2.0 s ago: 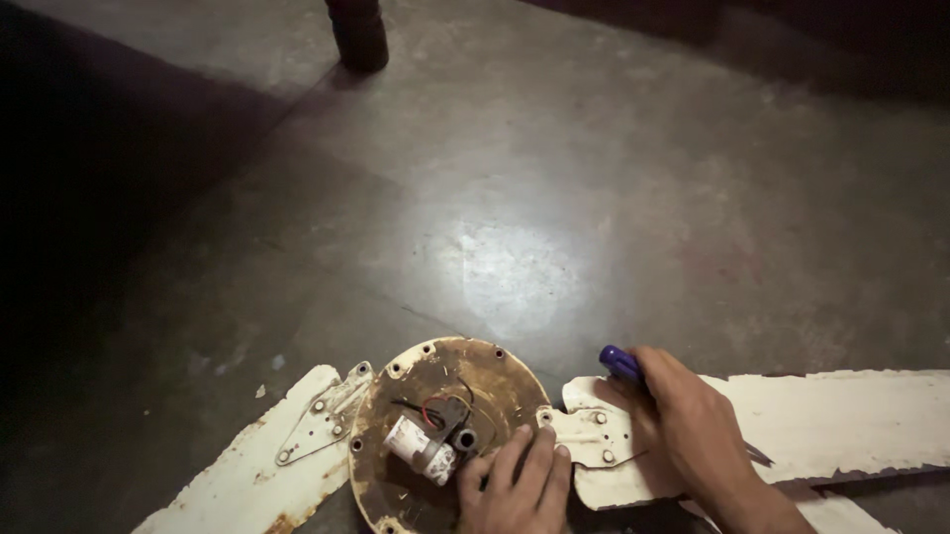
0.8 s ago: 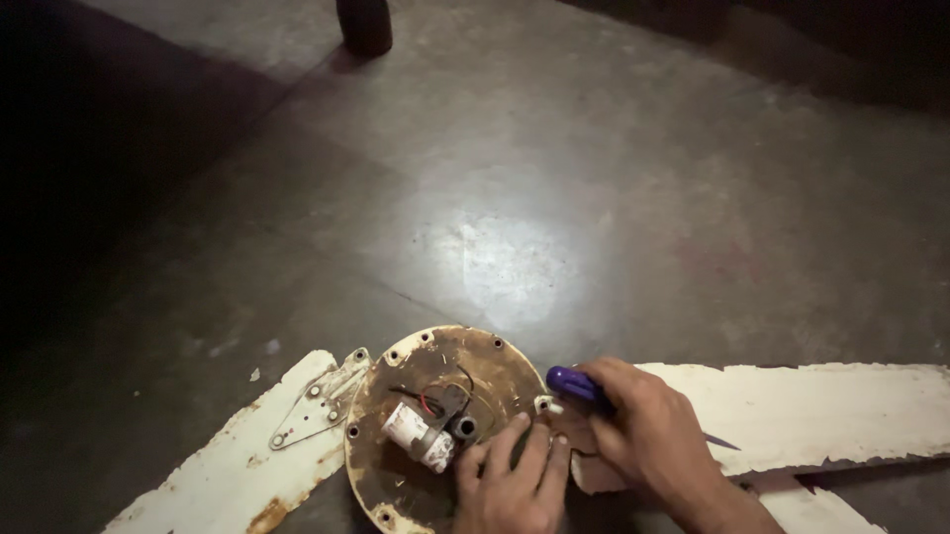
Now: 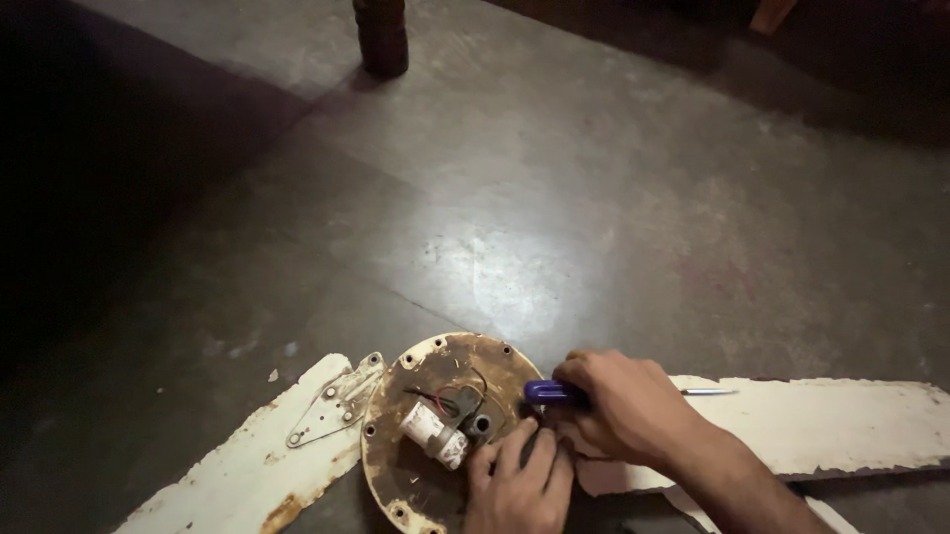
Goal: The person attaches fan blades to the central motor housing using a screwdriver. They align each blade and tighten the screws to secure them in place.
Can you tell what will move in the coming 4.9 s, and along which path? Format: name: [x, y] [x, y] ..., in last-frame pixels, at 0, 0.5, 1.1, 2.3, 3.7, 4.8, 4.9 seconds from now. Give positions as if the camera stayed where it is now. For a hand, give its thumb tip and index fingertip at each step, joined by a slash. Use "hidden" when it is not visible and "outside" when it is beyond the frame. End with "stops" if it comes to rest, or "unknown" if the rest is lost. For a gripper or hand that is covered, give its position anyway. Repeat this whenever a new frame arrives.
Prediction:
blue-handled screwdriver: [616, 392] [607, 391] [610, 416] [604, 410] [608, 416] [652, 393] [655, 391]
left hand: [565, 474]/[562, 443] [566, 476]/[557, 459] [566, 491]/[554, 464] [566, 485]/[558, 454] [561, 491]/[558, 463] [562, 455]/[562, 425] [562, 458]/[562, 426]
right hand: [552, 413]/[558, 388] [548, 416]/[553, 393] [555, 413]/[565, 400] [555, 410]/[571, 397] [559, 411]/[577, 409] [583, 378]/[602, 387] [600, 368]/[616, 382]

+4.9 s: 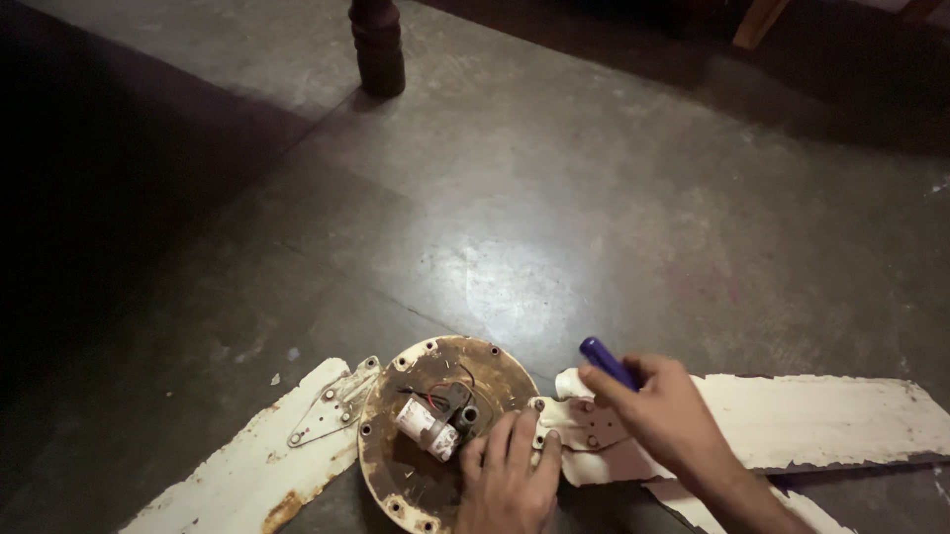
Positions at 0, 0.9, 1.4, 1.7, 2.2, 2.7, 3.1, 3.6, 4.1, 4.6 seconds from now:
blue-handled screwdriver: [638, 398] [667, 386] [655, 387] [666, 376] [651, 377] [645, 379] stops
chipped white fan blade: [757, 423] [733, 423] [728, 417] [721, 413] [719, 412] [713, 412] stops
left hand: [549, 464]/[549, 433] [533, 436]/[549, 392] [525, 429]/[546, 372] [522, 429]/[541, 367] [520, 421]/[527, 356] [524, 416]/[524, 353] [524, 414]/[528, 356] [526, 417]/[525, 356] [536, 413]/[521, 353] [531, 411]/[521, 348]
right hand: [585, 375]/[602, 389] [688, 359]/[688, 365] [653, 382]/[663, 378] [674, 368]/[680, 366] [654, 374]/[661, 366] [648, 382]/[656, 368] [642, 394]/[644, 367] [661, 391]/[655, 361] stops

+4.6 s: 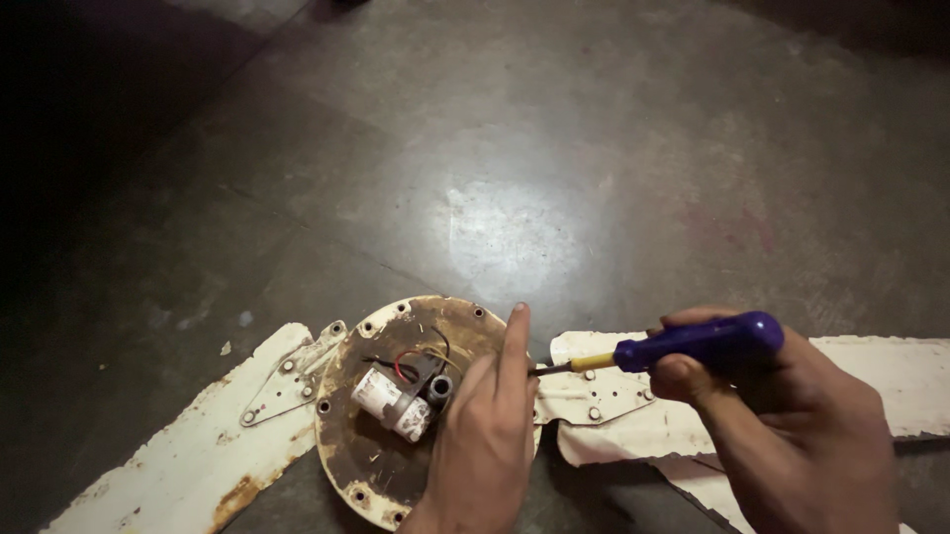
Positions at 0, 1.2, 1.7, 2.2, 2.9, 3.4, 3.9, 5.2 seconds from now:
blue-handled screwdriver: [659, 350] [613, 349] [614, 344] [603, 346] [620, 341] [622, 338] [620, 348] [613, 341]
chipped white fan blade: [742, 393] [758, 401] [785, 403] [779, 416] [778, 410] stops
left hand: [526, 385]/[515, 313] [519, 401]/[540, 319] [532, 396]/[552, 349] [533, 393]/[547, 380] [524, 394]/[547, 371] [527, 391]/[548, 356] stops
right hand: [680, 367]/[673, 332] [598, 372]/[612, 324] [601, 378]/[599, 316] [588, 367]/[603, 331] [575, 347]/[642, 344] [608, 350]/[611, 304] [575, 345]/[628, 332] [575, 345]/[602, 318]

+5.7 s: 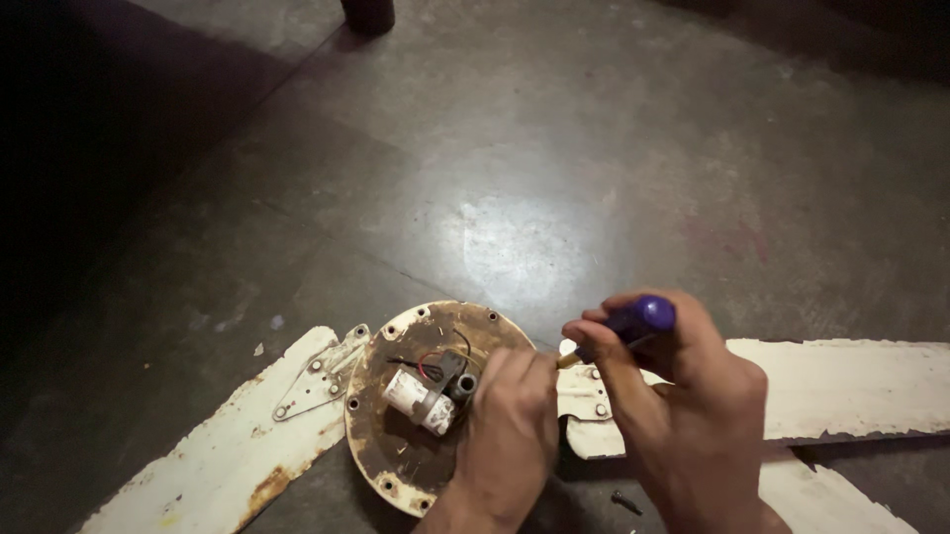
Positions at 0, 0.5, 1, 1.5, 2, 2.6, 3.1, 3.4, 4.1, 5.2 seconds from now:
blue-handled screwdriver: [615, 332] [619, 322] [618, 333] [618, 331] [601, 332] [604, 337] [629, 330] [605, 330] [616, 336] [594, 346]
right hand: [583, 326]/[600, 311] [596, 322]/[634, 305] [588, 333]/[612, 313] [592, 327]/[614, 304] [575, 328]/[621, 311] [560, 342]/[584, 321] [611, 313]/[641, 302] [592, 340]/[602, 295] [586, 336]/[609, 324] [573, 368]/[574, 289]

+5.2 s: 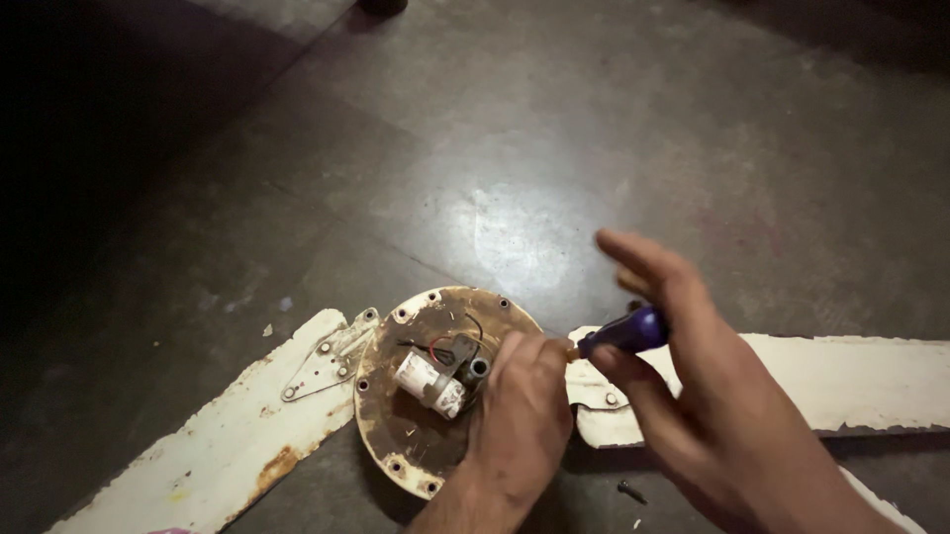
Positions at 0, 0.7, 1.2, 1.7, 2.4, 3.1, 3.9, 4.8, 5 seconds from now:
blue-handled screwdriver: [616, 337] [636, 326] [634, 320] [641, 320] [626, 326] [614, 327] [627, 313] [632, 317] [638, 319]
right hand: [594, 358]/[596, 278] [602, 321]/[625, 313] [622, 336]/[655, 333] [635, 313]/[662, 288] [603, 336]/[608, 278] [612, 348]/[609, 313] [602, 330]/[608, 296] [607, 327]/[617, 302] [607, 310]/[634, 307]

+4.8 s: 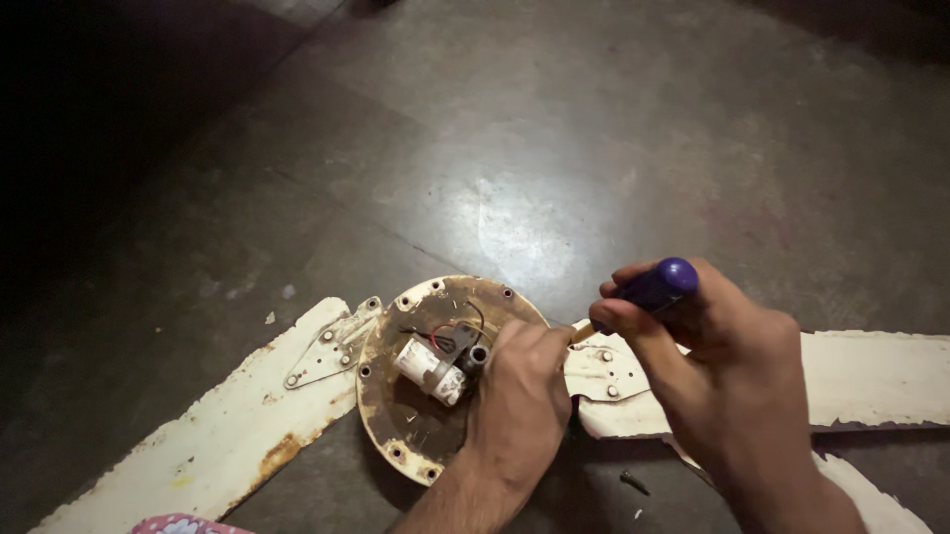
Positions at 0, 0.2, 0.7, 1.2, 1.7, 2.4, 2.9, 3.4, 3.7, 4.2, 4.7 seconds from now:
blue-handled screwdriver: [632, 303] [638, 305] [704, 289] [679, 389] [567, 481] [683, 442] [677, 431] [687, 431] [684, 468] [612, 403] [579, 397]
chipped white fan blade: [773, 380] [771, 379] [766, 386] [856, 443] [856, 443] [811, 408] [783, 383] [779, 371] [791, 377] [784, 382] [734, 369]
left hand: [549, 357]/[568, 331] [547, 360]/[568, 328] [561, 357]/[563, 332] [555, 427]/[568, 405] [540, 466]/[539, 438] [553, 469]/[533, 390] [547, 449]/[539, 388] [544, 450]/[539, 388] [544, 452]/[538, 386] [542, 464]/[537, 390] [540, 459]/[532, 391]
right hand: [607, 312]/[618, 288] [608, 295]/[635, 293] [713, 223]/[722, 248] [628, 415]/[639, 394] [570, 487]/[566, 465] [648, 463]/[647, 443] [649, 430]/[637, 443] [658, 425]/[650, 440] [637, 460]/[651, 462] [584, 420]/[584, 376] [566, 403]/[565, 367]

